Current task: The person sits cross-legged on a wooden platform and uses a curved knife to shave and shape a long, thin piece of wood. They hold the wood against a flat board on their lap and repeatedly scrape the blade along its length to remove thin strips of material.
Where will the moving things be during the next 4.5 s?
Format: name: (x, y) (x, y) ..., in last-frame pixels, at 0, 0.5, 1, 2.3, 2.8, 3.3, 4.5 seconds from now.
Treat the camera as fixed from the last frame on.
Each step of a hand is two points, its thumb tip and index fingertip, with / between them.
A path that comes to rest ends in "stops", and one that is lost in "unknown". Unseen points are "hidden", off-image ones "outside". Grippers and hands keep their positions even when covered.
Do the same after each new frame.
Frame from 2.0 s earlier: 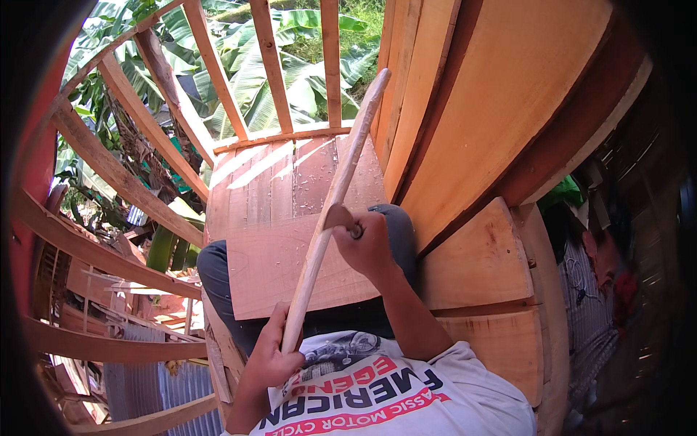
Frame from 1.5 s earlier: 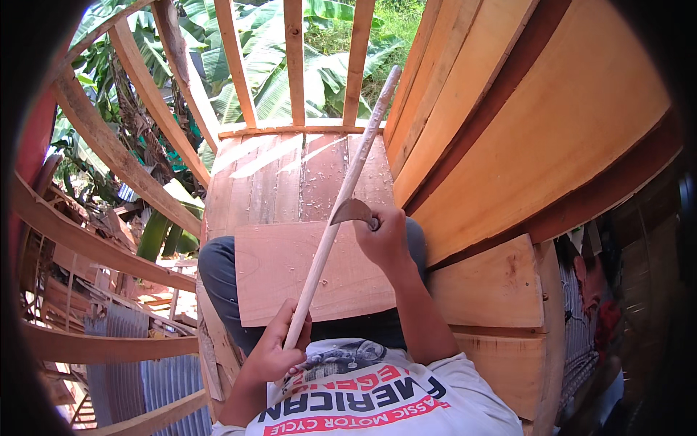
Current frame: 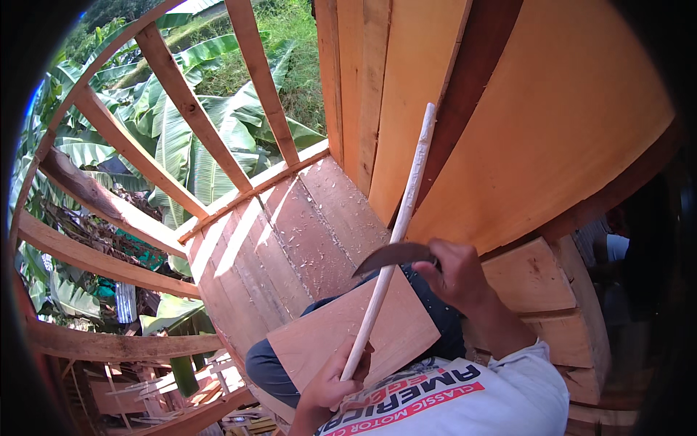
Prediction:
long pale wooden slat: (396, 238) (365, 241) (378, 248) (390, 225) (400, 248) (396, 242) (403, 258)
curved knife: (405, 253) (368, 293) (371, 299) (408, 271) (403, 298) (405, 303) (394, 333)
left hand: (360, 387)/(371, 349) (349, 392)/(350, 354) (350, 395)/(353, 359) (360, 385)/(360, 340) (355, 392)/(361, 345) (346, 393)/(356, 344) (357, 411)/(365, 364)
right hand: (416, 247)/(433, 248) (387, 270)/(410, 264) (393, 274)/(412, 263) (417, 281)/(436, 272) (428, 276)/(439, 268) (416, 316)/(439, 303) (414, 309)/(419, 294)

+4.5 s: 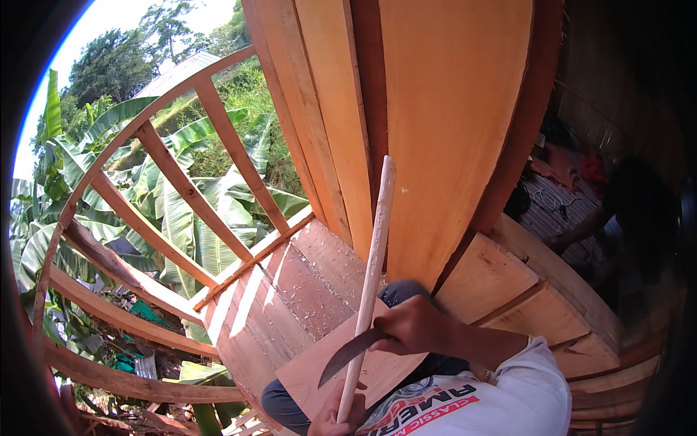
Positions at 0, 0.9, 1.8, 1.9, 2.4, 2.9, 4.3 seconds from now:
long pale wooden slat: (371, 286) (369, 271) (360, 263) (360, 269) (347, 273) (363, 268) (327, 288)
curved knife: (363, 341) (402, 203) (365, 272) (372, 235) (357, 259) (387, 216) (351, 333)
left hand: (354, 421)/(358, 381) (351, 416)/(356, 372) (340, 409)/(350, 368) (343, 412)/(354, 371) (342, 408)/(349, 367) (351, 410)/(354, 371) (332, 394)/(306, 369)
right hand: (372, 318)/(380, 308) (376, 300)/(393, 293) (361, 289)/(378, 282) (369, 266)/(384, 268) (350, 332)/(367, 321) (376, 261)/(383, 266) (358, 331)/(379, 318)

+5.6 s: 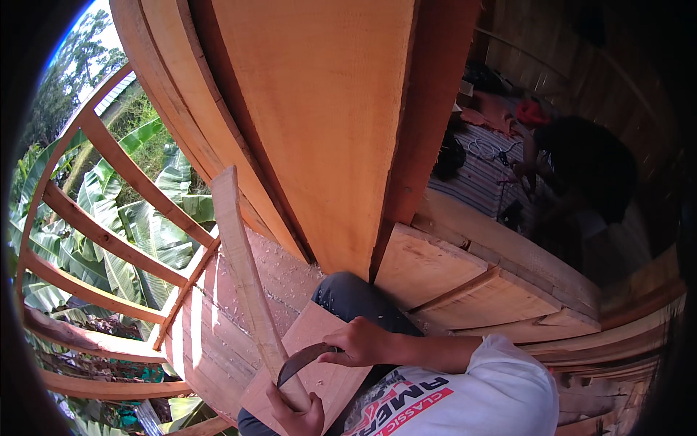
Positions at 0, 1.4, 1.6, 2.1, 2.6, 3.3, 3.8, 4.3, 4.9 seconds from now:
long pale wooden slat: (249, 289) (265, 305) (280, 302) (276, 300) (280, 302) (280, 304) stops
curved knife: (308, 354) (293, 268) (284, 321) (294, 322) (294, 334) (303, 359) (305, 354) (294, 332) (296, 288)
left hand: (309, 397)/(275, 379) (315, 411)/(280, 392) (318, 411)/(287, 391) (317, 409)/(284, 390) (317, 409)/(284, 389) (319, 412)/(287, 394) stops
right hand: (320, 358)/(330, 344) (301, 344)/(323, 324) (297, 337)/(319, 318) (304, 337)/(327, 321) (300, 323)/(314, 309) (303, 338)/(326, 318) (305, 330)/(321, 313) (303, 326)/(321, 312) (297, 310)/(315, 300)

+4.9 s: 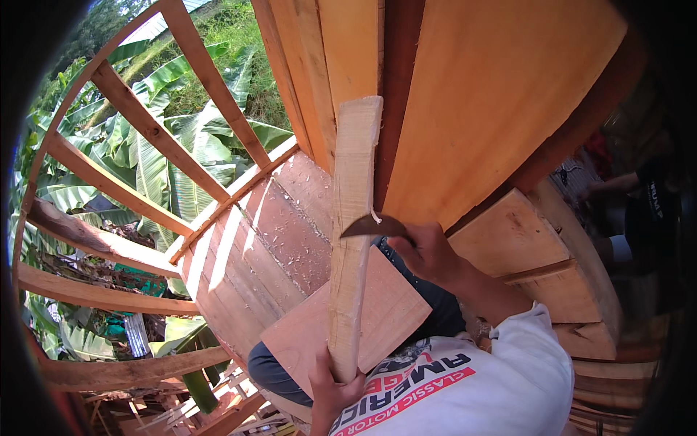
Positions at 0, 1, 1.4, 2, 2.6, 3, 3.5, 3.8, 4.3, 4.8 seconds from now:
long pale wooden slat: (351, 244) (338, 241) (337, 244) (331, 247) (354, 253) (353, 251) (355, 253) (356, 249) (359, 253) (354, 255)
curved knife: (384, 226) (377, 273) (400, 223) (401, 258) (409, 234) (382, 274) (383, 233) (382, 223) (388, 207) (387, 212)
left hand: (355, 368)/(330, 340) (348, 374)/(321, 343) (349, 374)/(324, 343) (343, 373)/(315, 345) (350, 375)/(332, 349) stops
right hand: (382, 249)/(398, 245) (387, 268)/(406, 260) (403, 261)/(414, 256) (409, 274)/(425, 267) (411, 262)/(433, 256) (393, 291)/(412, 275) (386, 255)/(401, 253) (381, 254)/(404, 248) (377, 257)/(388, 252) (381, 259)/(394, 257)

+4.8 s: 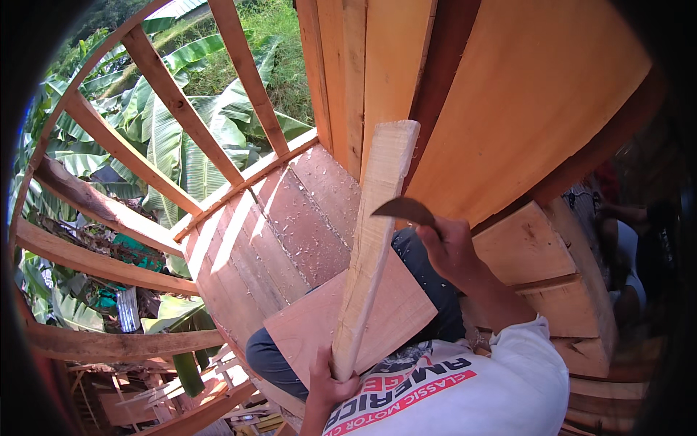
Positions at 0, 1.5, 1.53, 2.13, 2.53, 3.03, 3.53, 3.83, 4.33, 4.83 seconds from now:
long pale wooden slat: (369, 251) (360, 252) (355, 252) (363, 254) (356, 254) (364, 262) (350, 263) (344, 293) (358, 353) (362, 353)
curved knife: (412, 210) (366, 308) (369, 285) (394, 217) (378, 265) (393, 231) (387, 232) (365, 253) (362, 314) (364, 317)
left hand: (354, 370)/(338, 343) (346, 372)/(329, 348) (346, 372)/(329, 348) (347, 373)/(330, 347) (347, 371)/(330, 346) (348, 374)/(333, 350) (342, 383)/(330, 353) (339, 410)/(330, 377) outside/(361, 422) outside/(365, 420)
right hand: (402, 254)/(412, 255) (386, 278)/(396, 267) (386, 273)/(397, 263) (388, 253)/(397, 247) (388, 253)/(398, 248) (393, 261)/(406, 254) (415, 264)/(405, 266) (390, 286)/(386, 292) (381, 334)/(383, 339) (383, 338)/(384, 340)

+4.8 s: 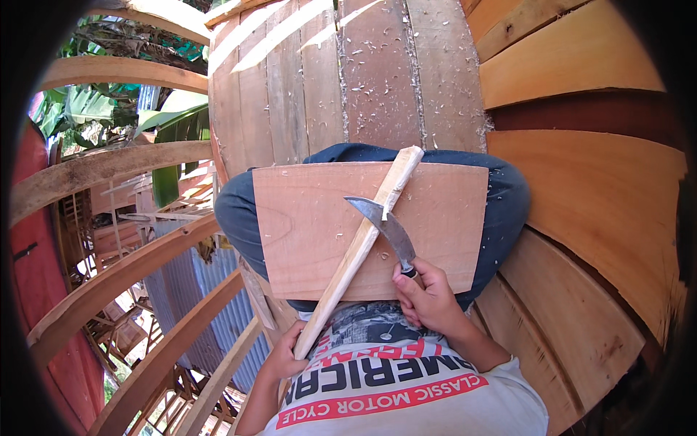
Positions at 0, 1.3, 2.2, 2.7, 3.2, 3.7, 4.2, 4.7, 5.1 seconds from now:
long pale wooden slat: (358, 251) (375, 244) (452, 212) (430, 228) (459, 206) (415, 147) (413, 144) (441, 153) (427, 137)
curved knife: (392, 231) (449, 199) (527, 167) (517, 175) (537, 185) (428, 220) (494, 181) (521, 161) (429, 202)
left hand: (311, 361)/(316, 328) (317, 354)/(326, 318) (551, 366)/(583, 356) (546, 404)/(573, 400) (379, 298)/(369, 259) (370, 283)/(362, 248) (374, 284)/(367, 246) (370, 291)/(365, 252) (367, 280)/(356, 245)
right hand: (397, 276)/(395, 277) (434, 249)/(440, 249) (485, 178)/(489, 164) (472, 193)/(479, 169) (456, 215)/(481, 215) (447, 253)/(429, 260) (467, 223)/(478, 203) (509, 205)/(528, 183) (451, 231)/(460, 217)

